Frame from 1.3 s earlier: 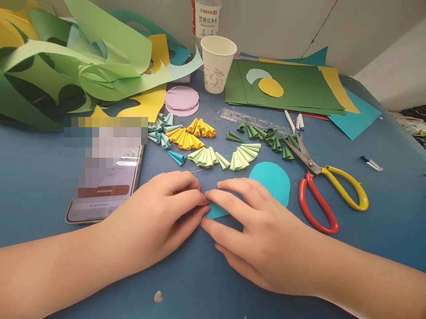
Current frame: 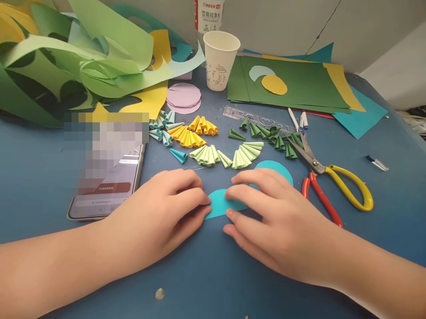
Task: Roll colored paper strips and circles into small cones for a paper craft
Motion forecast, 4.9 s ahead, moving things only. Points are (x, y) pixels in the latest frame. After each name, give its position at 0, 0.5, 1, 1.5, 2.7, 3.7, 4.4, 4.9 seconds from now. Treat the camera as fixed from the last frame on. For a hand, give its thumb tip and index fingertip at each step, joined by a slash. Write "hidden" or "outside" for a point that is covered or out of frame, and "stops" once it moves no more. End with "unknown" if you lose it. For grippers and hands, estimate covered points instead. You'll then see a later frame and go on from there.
teal folded paper circle: (224, 203) (222, 204) (217, 206) (211, 214) (197, 185) (200, 193) (200, 215) (199, 218)
left hand: (201, 204)/(207, 209) (190, 223)/(184, 241) (204, 219)/(212, 201) (214, 235)/(212, 211) (196, 191)/(197, 200) (202, 192)/(186, 170) (207, 202)/(210, 184) (208, 199)/(210, 188)
right hand: (230, 223)/(234, 224) (233, 215)/(246, 225) (224, 217)/(229, 216) (223, 209)/(209, 206) (189, 205)/(194, 179) (198, 194)/(205, 208) (198, 189)/(206, 212) (200, 190)/(207, 214)

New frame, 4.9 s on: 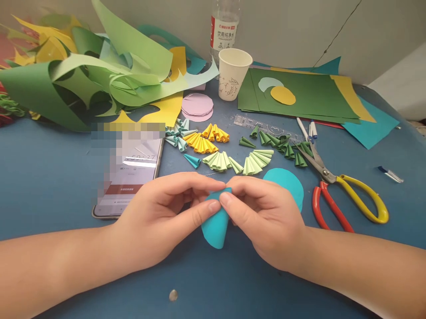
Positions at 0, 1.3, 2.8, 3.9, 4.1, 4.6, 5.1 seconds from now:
teal folded paper circle: (216, 220) (214, 216) (201, 194) (219, 180) (216, 181) (217, 187) (206, 184)
left hand: (225, 202)/(226, 192) (221, 198)/(221, 191) (218, 201)/(212, 171) (213, 178)/(214, 191) (211, 174)/(218, 190) (213, 194)/(209, 172) (220, 206)/(210, 180)
right hand: (218, 193)/(223, 217) (221, 189)/(228, 204) (216, 221)/(233, 227) (224, 179)/(243, 189) (218, 184)/(234, 196) (219, 194)/(228, 203) (221, 194)/(238, 174)

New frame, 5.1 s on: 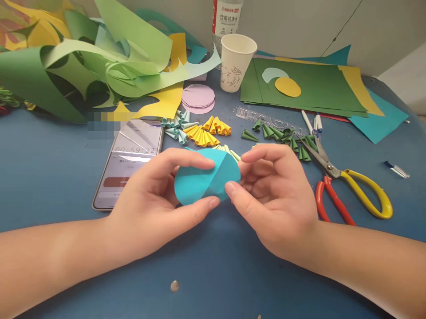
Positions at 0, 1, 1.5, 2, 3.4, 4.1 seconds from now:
teal folded paper circle: (208, 177) (212, 181) (208, 173) (204, 167) (200, 182) (205, 180)
left hand: (221, 199)/(211, 172) (223, 201)/(218, 172) (219, 188)/(211, 166) (210, 180)/(200, 165) (223, 185)/(214, 181) (224, 187)/(208, 172)
right hand: (223, 187)/(241, 166) (218, 201)/(220, 175) (222, 182)/(226, 161) (219, 180)/(224, 159) (219, 182)/(224, 180) (220, 179)/(224, 187)

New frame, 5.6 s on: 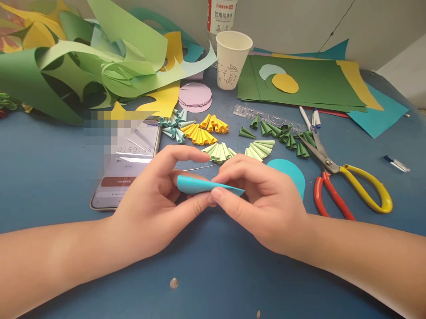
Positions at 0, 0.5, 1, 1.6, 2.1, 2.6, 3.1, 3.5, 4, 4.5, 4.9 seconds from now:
teal folded paper circle: (209, 186) (210, 190) (207, 183) (204, 175) (205, 180) (216, 173) (222, 190) (221, 190) (219, 190) (221, 187) (218, 189)
left hand: (225, 197)/(208, 164) (227, 202)/(213, 168) (225, 198)/(205, 160) (215, 178)/(196, 166) (221, 190)/(204, 168) (205, 176)/(203, 162) (215, 211)/(222, 196) (214, 200)/(217, 203) (218, 201)/(216, 201) (223, 214)/(213, 200) (221, 200)/(207, 183)
right hand: (209, 194)/(214, 193) (212, 193)/(219, 198) (206, 192)/(217, 189) (214, 180)/(231, 164) (213, 180)/(227, 185) (218, 170)/(232, 175) (225, 174)/(236, 166) (220, 176)/(232, 170) (216, 175)/(231, 173) (221, 172)/(235, 172) (227, 183)/(232, 182)

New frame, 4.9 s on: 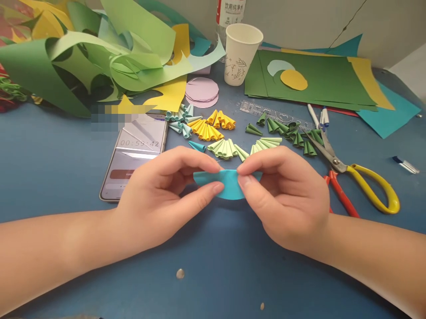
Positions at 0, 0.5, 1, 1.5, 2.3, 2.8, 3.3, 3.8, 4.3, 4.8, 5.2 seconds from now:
teal folded paper circle: (227, 183) (216, 190) (214, 184) (200, 174) (245, 160) (239, 161) (233, 157) (224, 164) (218, 165) (230, 170) (222, 176)
left hand: (229, 194)/(216, 177) (219, 200)/(223, 182) (227, 199)/(217, 174) (207, 179)/(208, 158) (221, 199)/(226, 191) (223, 191)/(211, 209) (218, 185)/(203, 203) (216, 187)/(217, 158) (219, 192)/(220, 166) (231, 194)/(220, 183) (219, 177)/(213, 185)
right hand: (236, 177)/(241, 177) (223, 195)/(226, 199) (224, 190)/(231, 198) (243, 177)/(254, 183) (225, 186)/(216, 186) (228, 174)/(226, 181) (276, 139)/(257, 146) (233, 178)/(236, 152) (236, 171)/(242, 181) (238, 159)/(256, 163) (226, 180)/(239, 162)

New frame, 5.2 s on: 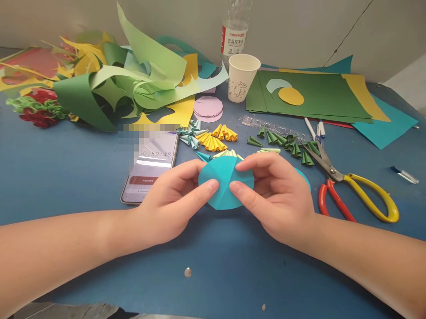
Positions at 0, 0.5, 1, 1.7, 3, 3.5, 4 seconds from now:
teal folded paper circle: (226, 183) (225, 179) (220, 181) (216, 188) (225, 196) (230, 197) (237, 195)
left hand: (223, 183)/(218, 190) (223, 182)/(216, 193) (221, 189)/(215, 189) (226, 191)/(215, 175) (227, 198)/(228, 192) (229, 197)/(233, 194) (224, 192)/(224, 197)
right hand: (229, 186)/(240, 171) (224, 197)/(228, 172) (224, 194)/(224, 173) (230, 194)/(219, 198) (232, 196)/(241, 204) (233, 194)/(243, 205) (232, 196)/(246, 204)

